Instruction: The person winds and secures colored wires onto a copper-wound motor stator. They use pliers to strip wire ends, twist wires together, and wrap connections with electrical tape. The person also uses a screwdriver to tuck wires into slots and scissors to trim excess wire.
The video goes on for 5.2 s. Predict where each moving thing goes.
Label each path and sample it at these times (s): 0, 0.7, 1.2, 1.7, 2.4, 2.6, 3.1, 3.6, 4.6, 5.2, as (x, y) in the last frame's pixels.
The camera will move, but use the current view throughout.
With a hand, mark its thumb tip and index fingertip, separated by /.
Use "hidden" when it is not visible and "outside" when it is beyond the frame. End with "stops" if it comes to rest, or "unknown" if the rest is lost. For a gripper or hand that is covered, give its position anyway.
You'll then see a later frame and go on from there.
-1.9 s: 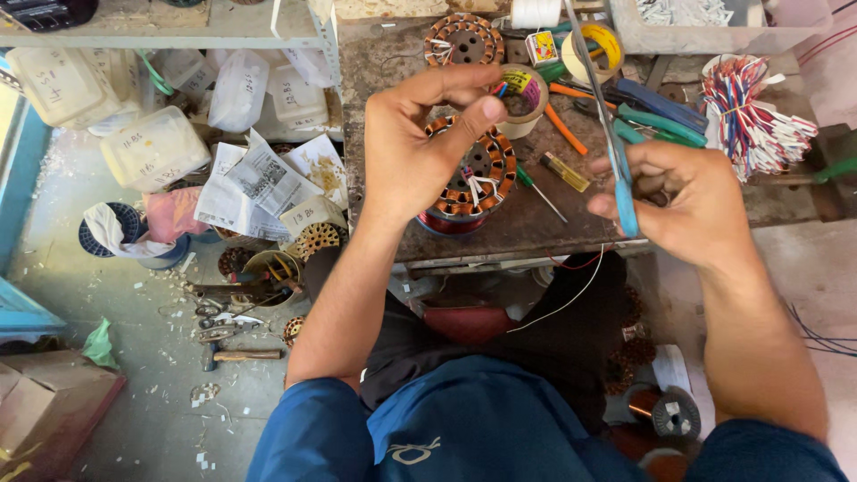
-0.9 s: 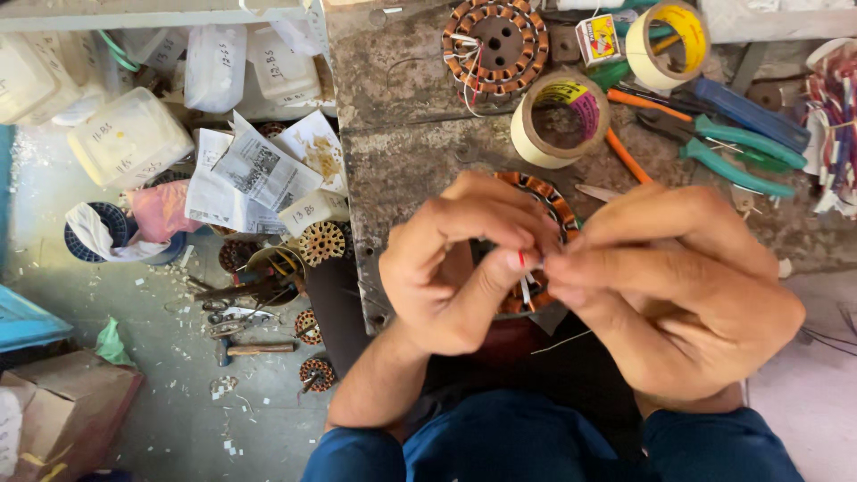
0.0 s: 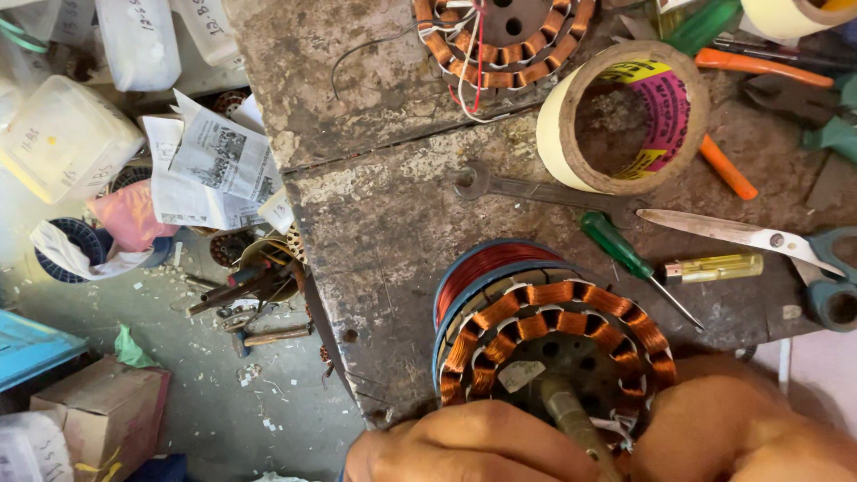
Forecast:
copper-wound stator with shaft: (557, 368) (587, 386) outside hidden (509, 449) (540, 415) (556, 465) outside outside outside
left hand: outside (435, 422)/(431, 453) outside outside outside outside outside/(540, 479) outside outside outside
right hand: outside outside outside outside outside outside outside outside (815, 477)/(814, 462) (656, 438)/(663, 441)

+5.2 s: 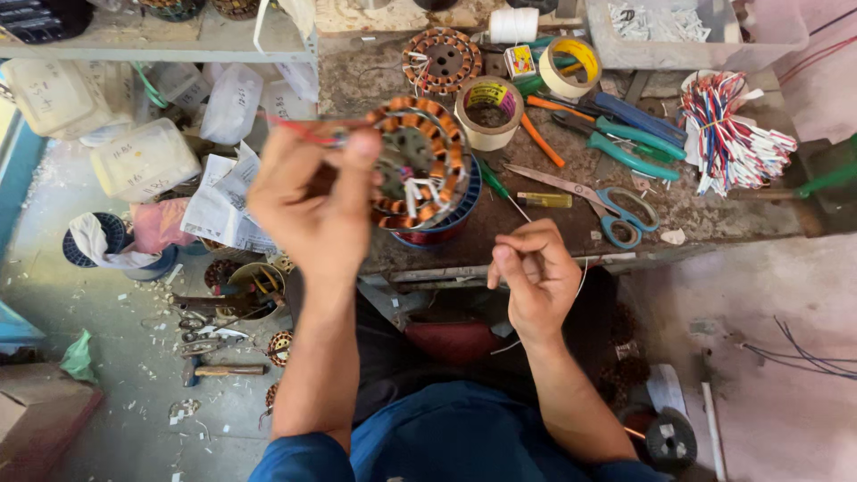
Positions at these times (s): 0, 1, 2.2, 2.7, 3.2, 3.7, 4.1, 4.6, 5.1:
copper-wound stator with shaft: (402, 163) (252, 414) (261, 394) (268, 384) stops
copper-wound stator with shaft: hidden (361, 462) (361, 462) (360, 431) (357, 429) (316, 454) (226, 350) (217, 162) (341, 157)
left hand: (370, 132)/(354, 142) (288, 426)/(283, 427) (326, 397)/(321, 400) (329, 430)/(327, 448) (331, 426)/(343, 441) (282, 446)/(310, 453) (195, 346)/(217, 366) (138, 114)/(123, 147) (322, 99)/(284, 120)
right hand: (502, 245)/(505, 245) (290, 291)/(284, 266) unknown

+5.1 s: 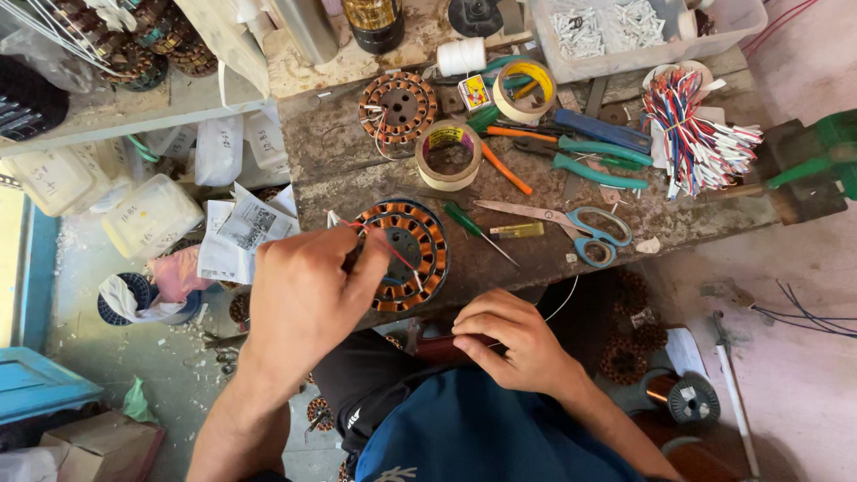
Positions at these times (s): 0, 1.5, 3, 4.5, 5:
copper-wound stator with shaft: (398, 256) (387, 262) (426, 254) (371, 336) (360, 311)
blue spool of red enamelled wire: (408, 221) (431, 284) (420, 294) hidden hidden
left hand: (381, 235)/(345, 267) (399, 243)/(362, 266) (388, 282)/(388, 251) (463, 299)/(435, 273) (454, 322)/(429, 286)
right hand: (456, 343)/(460, 332) (436, 310)/(457, 242) (432, 306)/(482, 246) (438, 285)/(441, 268) (438, 327)/(456, 304)

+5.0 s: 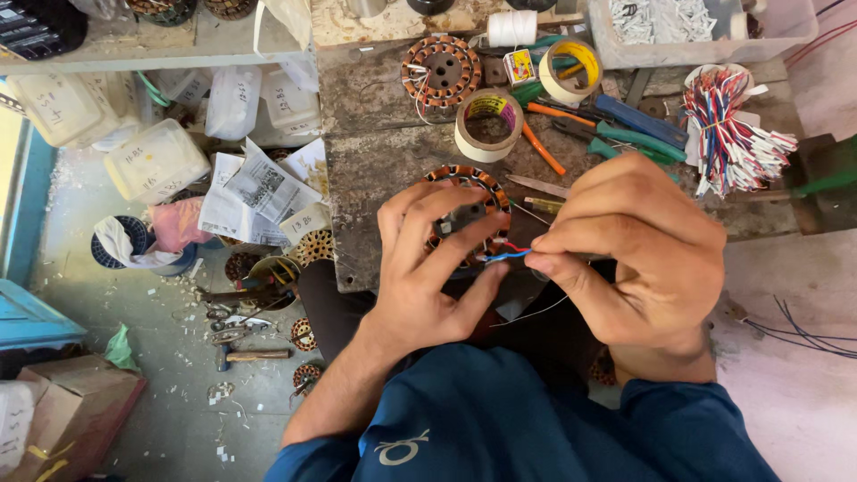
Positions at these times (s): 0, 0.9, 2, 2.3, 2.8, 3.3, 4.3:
left hand: (510, 268)/(497, 224) (474, 226)/(457, 210) (448, 240)/(468, 219) (451, 248)/(472, 220) (456, 250)/(478, 223) (469, 245)/(477, 225) (458, 234)/(476, 206)
right hand: (516, 254)/(542, 231) (431, 187)/(450, 181) (491, 234)/(492, 224) (495, 233)/(492, 221) (495, 233)/(496, 221) (500, 235)/(499, 219) (484, 230)/(488, 216)

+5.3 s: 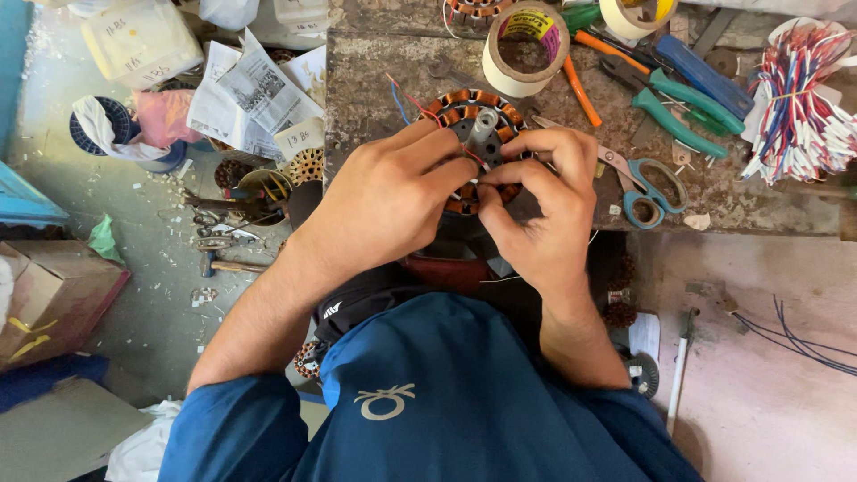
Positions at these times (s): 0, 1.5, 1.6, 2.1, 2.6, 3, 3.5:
left hand: (445, 191)/(463, 176) (445, 200)/(452, 186) (442, 201)/(452, 191) (447, 203)/(455, 194) (456, 209)/(458, 197) (466, 207)/(468, 190) (458, 163)/(477, 154)
right hand: (490, 191)/(492, 180) (475, 209)/(482, 196) (475, 208)/(482, 195) (480, 207)/(486, 190) (481, 209)/(486, 192) (485, 201)/(498, 181) (480, 190)/(489, 164)

